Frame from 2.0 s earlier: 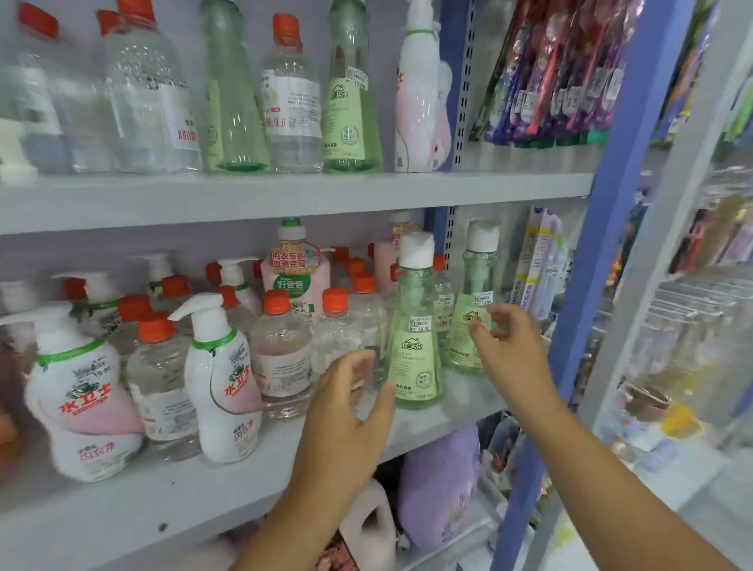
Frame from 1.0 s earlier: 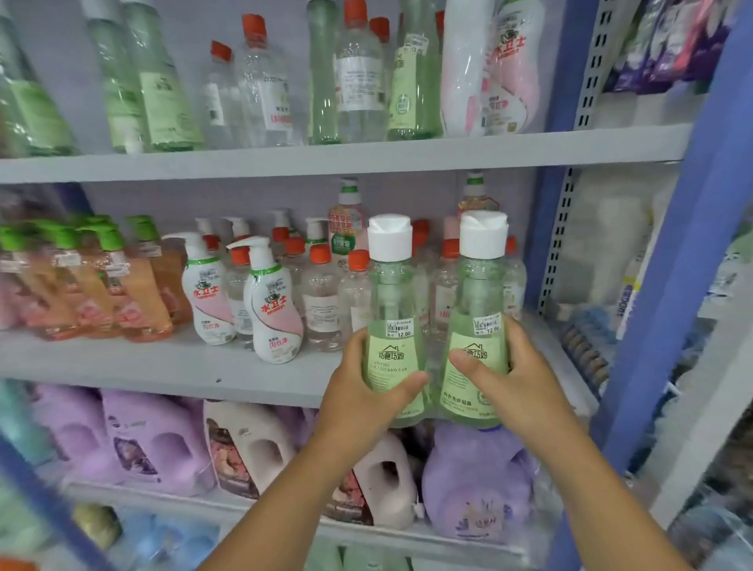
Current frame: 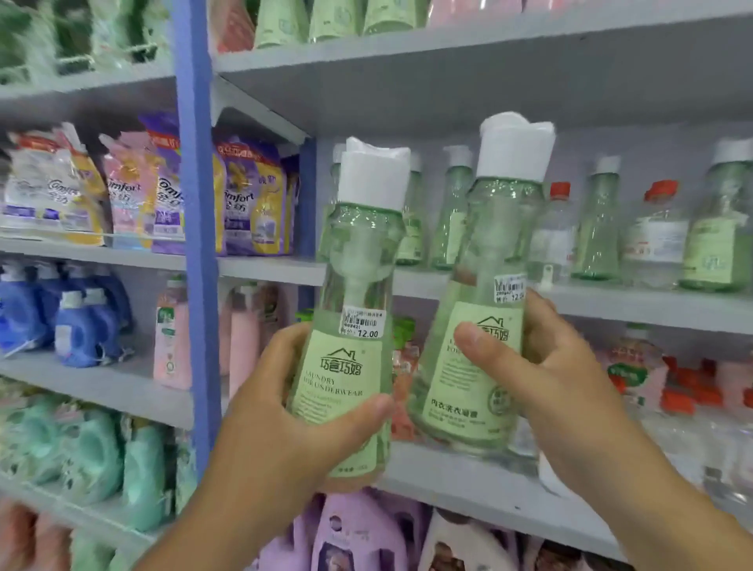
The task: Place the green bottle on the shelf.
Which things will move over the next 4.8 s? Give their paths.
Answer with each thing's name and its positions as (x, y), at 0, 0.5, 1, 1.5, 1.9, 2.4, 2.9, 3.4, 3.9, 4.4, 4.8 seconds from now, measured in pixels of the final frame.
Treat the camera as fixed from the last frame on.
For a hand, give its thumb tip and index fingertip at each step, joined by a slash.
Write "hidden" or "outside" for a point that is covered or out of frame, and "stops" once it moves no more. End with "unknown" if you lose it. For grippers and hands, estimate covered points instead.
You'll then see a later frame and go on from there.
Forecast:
green bottle with white pump: (351, 336) (324, 199) (410, 211) (458, 217) stops
green bottle with white pump: (485, 300) (442, 190) (501, 216) (546, 220) (522, 210) stops
green bottle with white pump: (411, 218) (411, 218) (411, 218) (411, 218) (411, 218) (402, 217) (389, 219) (384, 218) (381, 218) (385, 219) (376, 218)
left hand: (387, 422)/(347, 342) (356, 234)/(328, 210) (436, 226)/(404, 215) (471, 243)/(444, 248) (348, 159)/(344, 163) (350, 209)/(345, 208) (365, 213)/(345, 213) (350, 207)/(346, 209) (351, 206)/(347, 210) (349, 207)/(346, 208) (345, 207)/(341, 208)
right hand: (474, 345)/(468, 293) (414, 193)/(432, 185) (474, 216)/(495, 203) (518, 225)/(538, 223) (454, 158)/(469, 179) (369, 201)/(386, 201) (375, 203)/(385, 209) (362, 204)/(378, 207) (366, 202)/(376, 205) (367, 195)/(381, 198) (358, 198)/(377, 200)

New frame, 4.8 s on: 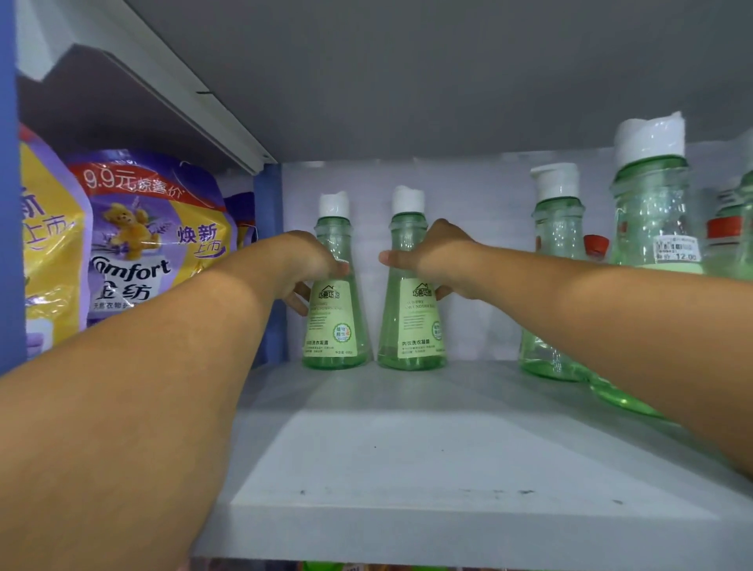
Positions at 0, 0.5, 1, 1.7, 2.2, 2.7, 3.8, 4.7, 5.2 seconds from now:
green bottle with white pump: (653, 271) (653, 271) (653, 271) (653, 271) (586, 289) (411, 291) (301, 294) (281, 293) (282, 292)
green bottle with white pump: (334, 291) (303, 291) (303, 292) (317, 279) stops
green bottle with white pump: (411, 290) (372, 288) stops
green bottle with white pump: (557, 283) (557, 283) (557, 283) (557, 283) (558, 285) (560, 287) (445, 290) stops
left hand: (351, 273)/(337, 274) (322, 271)/(294, 274) (316, 278)/(295, 283) (391, 200)/(362, 207) (613, 292)/(564, 251) (440, 304)/(412, 277) (329, 293)/(309, 289) (325, 323)/(274, 311) (321, 317)/(265, 311)
right hand: (376, 256)/(404, 258) (366, 296)/(372, 289) (352, 297)/(369, 295) (513, 134)/(523, 149) (564, 271)/(582, 294) (547, 255)/(572, 270) (430, 294)/(437, 288) (423, 293)/(438, 283) (427, 280)/(447, 278)

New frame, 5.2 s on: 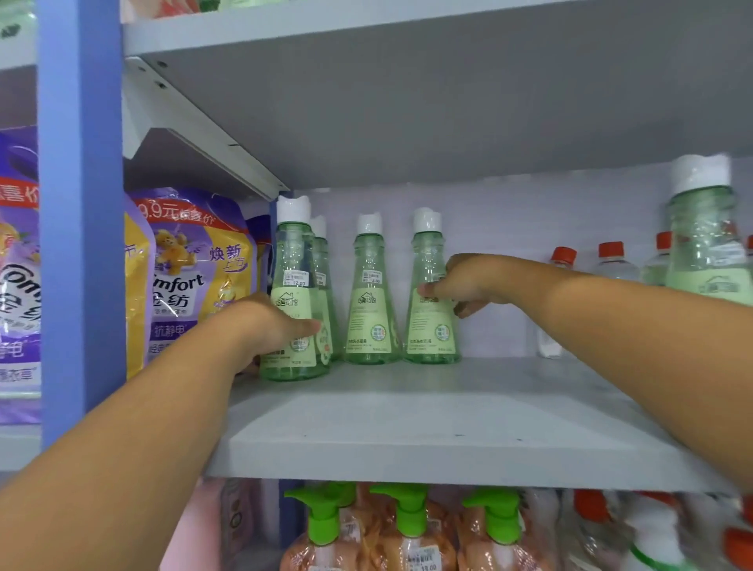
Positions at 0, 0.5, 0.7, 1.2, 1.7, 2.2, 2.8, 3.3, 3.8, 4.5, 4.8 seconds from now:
green bottle with white pump: (708, 265) (708, 265) (732, 285) (669, 288) (657, 289) (593, 288) (398, 296) (367, 295) stops
green bottle with white pump: outside outside outside outside outside outside (536, 291) (443, 293) (439, 294) stops
clear bottle with red cap: hidden hidden hidden (680, 302) (680, 302) (680, 302) (680, 302) (680, 302) (680, 302) (680, 302) (658, 305)
left hand: (326, 320)/(281, 316) (362, 253)/(347, 249) (588, 262)/(554, 265) (715, 295)/(640, 262) (701, 300)/(630, 267) (637, 299)/(570, 264) (434, 307)/(382, 281) (394, 307)/(350, 325) (382, 314)/(345, 284) (469, 287)/(423, 272) (466, 283)/(422, 273)
right hand: (416, 288)/(435, 286) (731, 219)/outside (692, 303)/(709, 297) outside outside outside (521, 253)/(525, 257) (428, 262)/(431, 270) (423, 286)/(429, 276) (648, 229)/(686, 219) (616, 285)/(639, 248)

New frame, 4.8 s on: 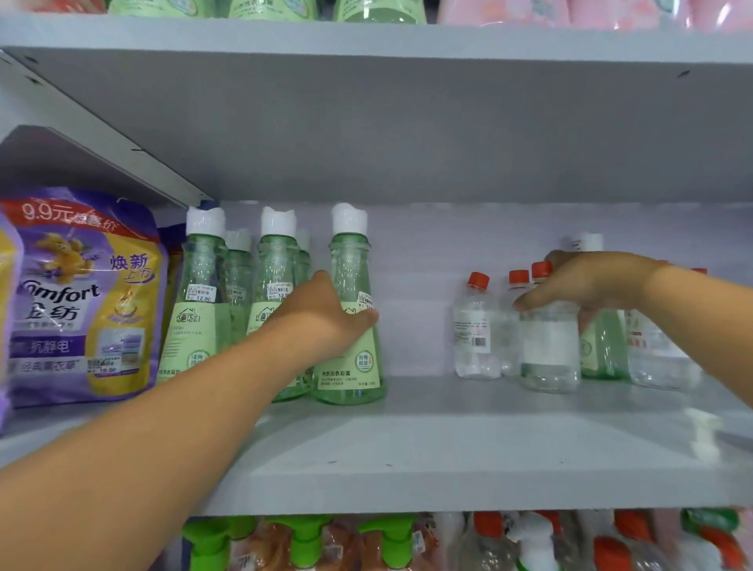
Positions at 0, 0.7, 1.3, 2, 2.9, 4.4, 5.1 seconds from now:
green bottle with white pump: (349, 314) (350, 315) (351, 314) (322, 328) (350, 314) stops
green bottle with white pump: (598, 320) (594, 309) (579, 311) (273, 312) (184, 313) (198, 309) (201, 305)
clear bottle with red cap: (549, 330) (482, 328) stops
left hand: (377, 305)/(339, 292) (378, 324)/(336, 299) (366, 331)/(339, 303) (297, 355)/(237, 314) (200, 344)/(161, 311) (191, 352)/(140, 326) outside
right hand: (515, 310)/(539, 277) (573, 213)/(602, 237) (549, 273)/(563, 276) (210, 231)/(238, 240) (327, 291)/(338, 300) (248, 280)/(272, 285) outside/(337, 569)

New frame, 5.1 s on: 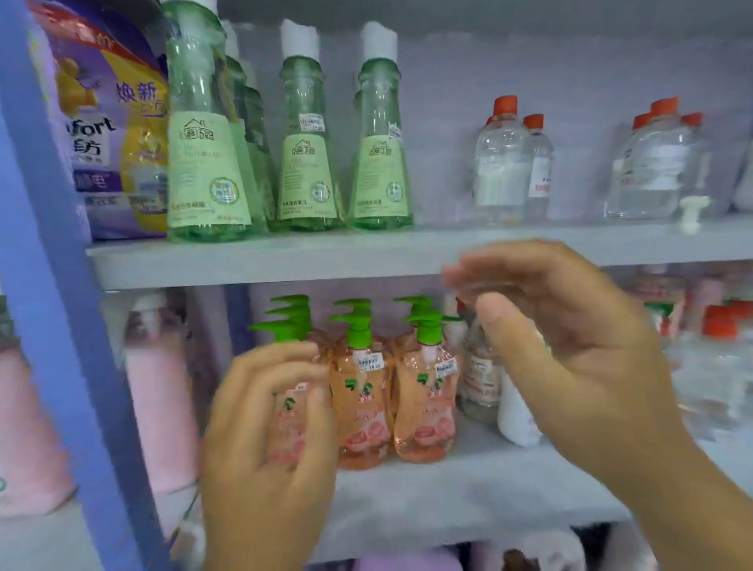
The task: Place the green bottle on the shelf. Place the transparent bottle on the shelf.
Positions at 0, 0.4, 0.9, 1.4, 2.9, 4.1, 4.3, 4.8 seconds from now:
white and pink pump bottle: (520, 394) (520, 394) (722, 379) (715, 379) outside (643, 375) stops
clear bottle with red cap: hidden hidden (671, 360) hidden (688, 387) (683, 411) (683, 417) (529, 416)
clear bottle with red cap: hidden (713, 377) (713, 377) (713, 377) (713, 377) (713, 377) (702, 376) (732, 395)
left hand: (323, 383)/(332, 375) (528, 432)/(516, 398) (548, 393)/(512, 366) (550, 405)/(521, 374) (710, 358)/(641, 308) (711, 436)/(655, 357) (715, 446)/(656, 366) (547, 421)/(483, 377)
right hand: (475, 300)/(455, 267) (652, 398)/(664, 379) (622, 415)/(635, 380) (632, 426)/(643, 388) outside (745, 374)/outside (688, 385)/(701, 352) (738, 421)/(718, 378)

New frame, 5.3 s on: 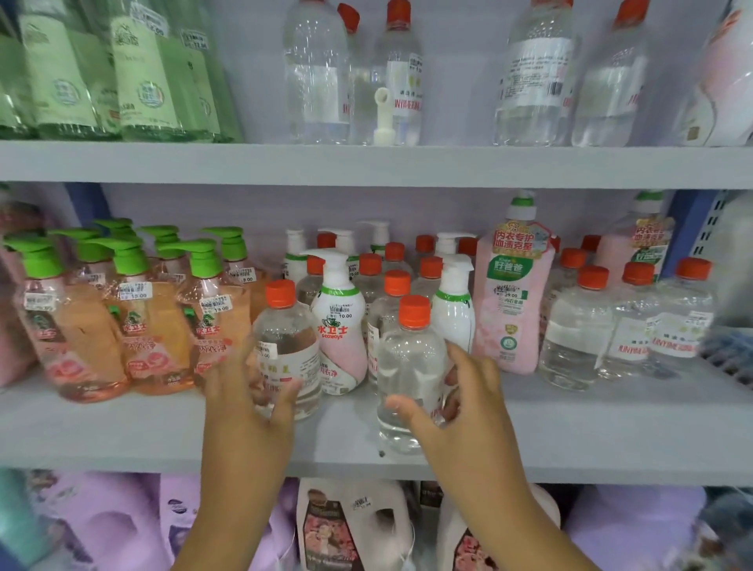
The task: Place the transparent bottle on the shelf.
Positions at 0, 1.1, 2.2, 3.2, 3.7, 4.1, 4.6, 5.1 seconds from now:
clear bottle with red cap: (412, 374) (369, 368) stops
clear bottle with red cap: (680, 316) (680, 316) (680, 316) (718, 321) (685, 331) (739, 331) stops
large pink pump bottle: (513, 292) (513, 292) (545, 366) (557, 347) (553, 345) (547, 343) (556, 345) (464, 446)
large pink pump bottle: (638, 247) (638, 247) (638, 247) (638, 247) (638, 247) (631, 283) (745, 336) (645, 438)
left hand: (297, 383)/(264, 338) (563, 358)/(544, 316) (603, 387)/(538, 330) (577, 370)/(547, 314) (576, 364)/(546, 317) (574, 364)/(535, 311) (589, 362)/(563, 339) (531, 476)/(476, 443)
right hand: (386, 404)/(429, 347) (555, 333)/(591, 291) (591, 314)/(591, 290) (679, 278)/(716, 261) (592, 315)/(601, 287) (620, 281)/(627, 268) (726, 344)/(742, 328) (644, 477)/(631, 438)

